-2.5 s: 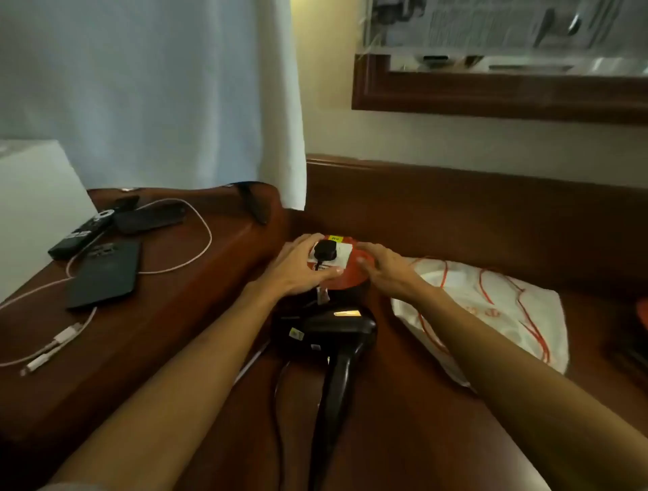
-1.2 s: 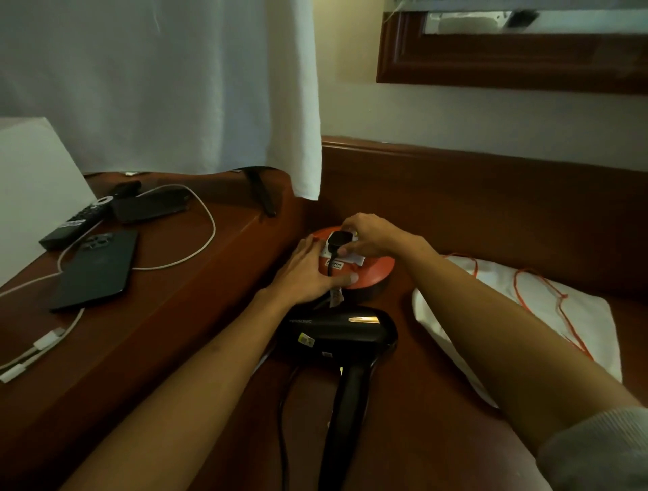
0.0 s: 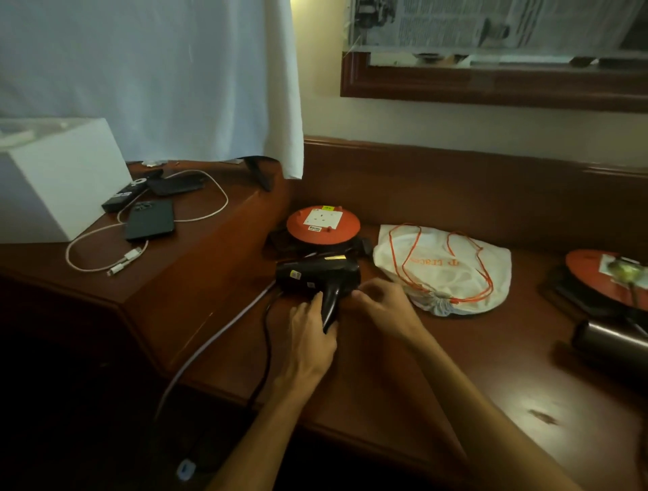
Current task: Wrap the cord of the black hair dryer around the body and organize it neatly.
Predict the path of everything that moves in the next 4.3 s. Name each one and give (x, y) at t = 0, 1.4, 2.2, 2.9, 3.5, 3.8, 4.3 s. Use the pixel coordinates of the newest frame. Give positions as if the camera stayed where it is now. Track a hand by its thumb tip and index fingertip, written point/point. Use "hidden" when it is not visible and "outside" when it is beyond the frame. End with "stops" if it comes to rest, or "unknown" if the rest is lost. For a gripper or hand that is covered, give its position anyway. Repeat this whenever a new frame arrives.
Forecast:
black hair dryer with cord: (328, 285) (386, 207) (358, 285) (338, 307) (341, 298) (338, 293) (319, 291)
left hand: (335, 319)/(322, 286) (395, 326)/(394, 339) (365, 285)/(358, 253) (366, 298)/(356, 288) (352, 292)/(347, 280) (343, 279)/(340, 274) (312, 272)/(315, 272)
right hand: (353, 291)/(355, 288) (368, 238)/(388, 213) (385, 260)/(359, 279) (368, 308)/(363, 305) (356, 313)/(358, 317) (332, 331)/(336, 349) (363, 325)/(364, 335)

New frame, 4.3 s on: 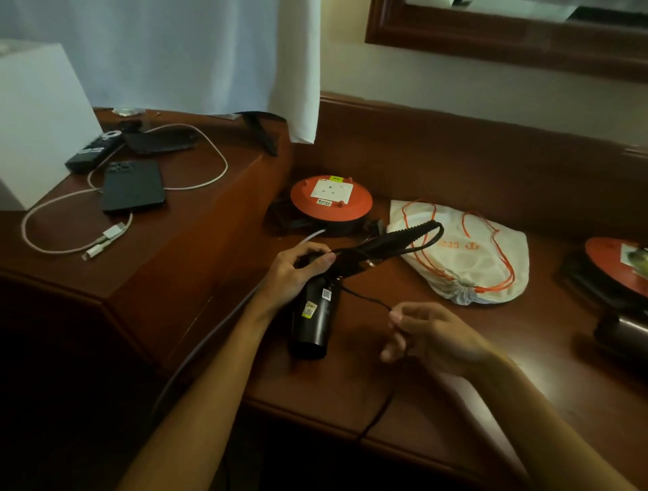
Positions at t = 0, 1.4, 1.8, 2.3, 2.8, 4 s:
black hair dryer with cord: (331, 273) (359, 301) (348, 299) (356, 330) (360, 313) (354, 310)
left hand: (334, 257)/(334, 256) (372, 279)/(362, 275) (352, 283)/(350, 278) (373, 312)/(369, 303) (373, 294)/(365, 288) (358, 289)/(376, 286)
right hand: (390, 318)/(392, 329) (396, 331)/(381, 329) (376, 323)/(360, 321) (390, 303)/(413, 309) (412, 294)/(410, 308) (405, 303)/(403, 310)

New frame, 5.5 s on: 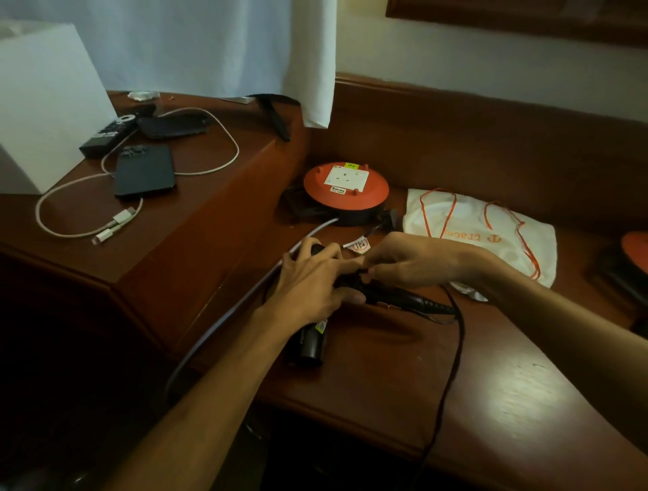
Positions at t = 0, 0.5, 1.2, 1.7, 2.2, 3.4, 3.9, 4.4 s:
black hair dryer with cord: (339, 292) (331, 286) (323, 288) (336, 294) (333, 290) (327, 298) (331, 300) (345, 298)
left hand: (368, 294)/(367, 267) (351, 278)/(356, 259) (346, 282)/(344, 259) (370, 308)/(353, 277) (354, 285)/(349, 261) (354, 302)/(343, 257) (352, 303)/(352, 280) (373, 295)/(379, 262)
right hand: (368, 271)/(366, 287) (380, 318)/(353, 310) (361, 298)/(362, 290) (368, 260)/(366, 275) (424, 270)/(403, 276) (357, 275)/(362, 277) (375, 279)/(359, 285) (413, 257)/(431, 258)

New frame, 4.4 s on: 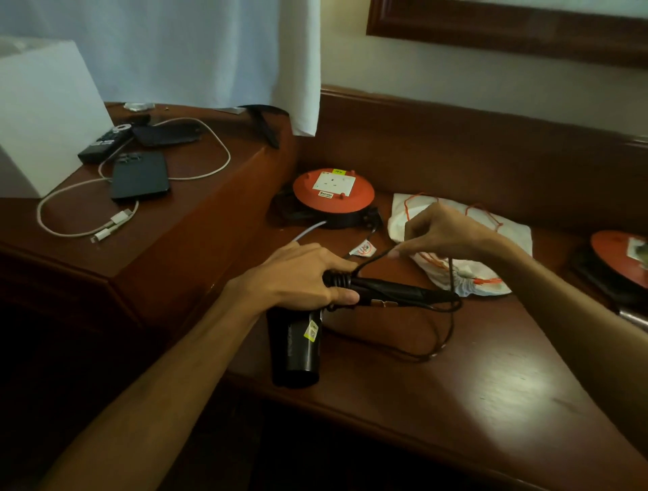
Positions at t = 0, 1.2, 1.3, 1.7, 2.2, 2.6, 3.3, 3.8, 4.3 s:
black hair dryer with cord: (330, 294) (329, 301) (328, 301) (335, 303) (340, 305) (338, 306) (335, 305) (328, 298) (336, 309)
left hand: (356, 289)/(362, 259) (357, 299)/(354, 276) (357, 303)/(355, 276) (361, 312)/(359, 258) (374, 310)/(370, 266) (372, 312)/(365, 278) (368, 316)/(368, 277) (361, 298)/(359, 271) (371, 320)/(364, 271)
right hand: (392, 253)/(410, 254) (374, 309)/(369, 303) (375, 304)/(380, 304) (364, 278)/(374, 284) (366, 272)/(367, 287) (393, 289)/(390, 310) (422, 331)/(385, 304) (384, 336)/(366, 330) (369, 295)/(391, 297)

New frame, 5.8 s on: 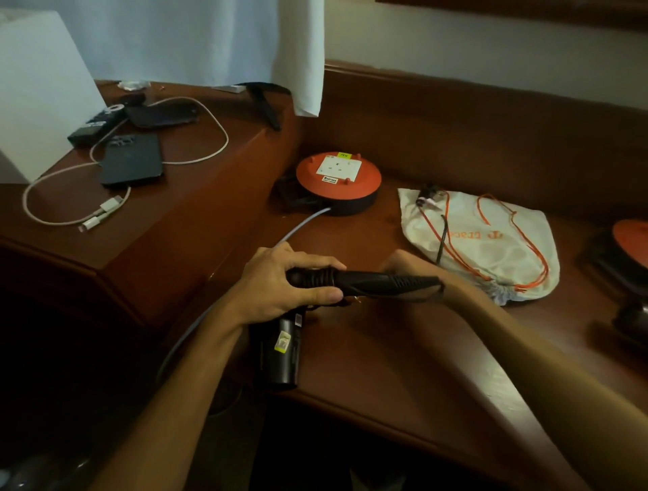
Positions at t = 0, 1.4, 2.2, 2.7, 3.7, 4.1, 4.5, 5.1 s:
black hair dryer with cord: (306, 292) (307, 284) (321, 297) (321, 286) (306, 285) (312, 303) (319, 305) (312, 297)
left hand: (343, 294)/(345, 264) (345, 276)/(340, 249) (361, 293)/(351, 269) (351, 270)/(351, 249) (338, 260)/(340, 246) (345, 288)/(350, 268) (366, 303)/(347, 261) (361, 286)/(356, 272)
right hand: (369, 289)/(388, 299) (358, 310)/(350, 298) (355, 249)/(345, 242) (360, 256)/(359, 258) (353, 297)/(361, 319) (377, 294)/(390, 306) (368, 281)/(384, 294) (364, 277)/(356, 255)

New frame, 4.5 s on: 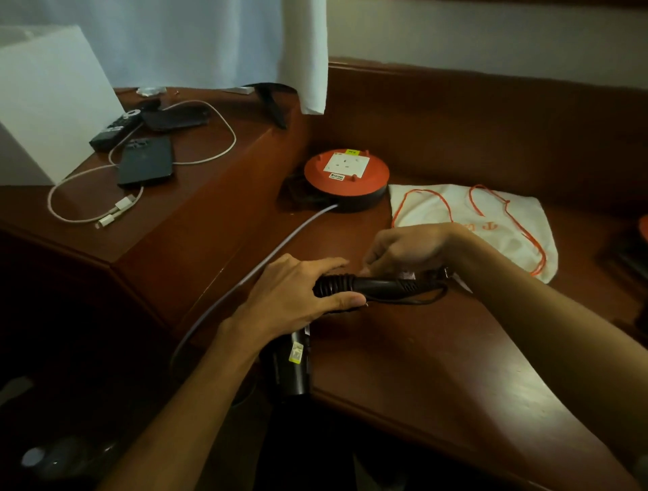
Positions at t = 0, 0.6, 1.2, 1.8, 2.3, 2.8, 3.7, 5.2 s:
black hair dryer with cord: (320, 299) (315, 292) (306, 289) (297, 285) (303, 284) (305, 279) (322, 287) (359, 275)
left hand: (364, 297)/(349, 256) (363, 281)/(360, 267) (354, 266)/(346, 254) (336, 256)/(328, 241) (337, 255)/(330, 240) (342, 250)/(331, 239) (368, 267)/(347, 257) (357, 251)/(353, 214)
right hand: (370, 276)/(386, 289) (366, 272)/(358, 250) (356, 314)/(339, 295) (369, 290)/(396, 260) (375, 251)/(370, 245) (389, 246)/(381, 249) (416, 266)/(424, 260) (372, 280)/(385, 269)

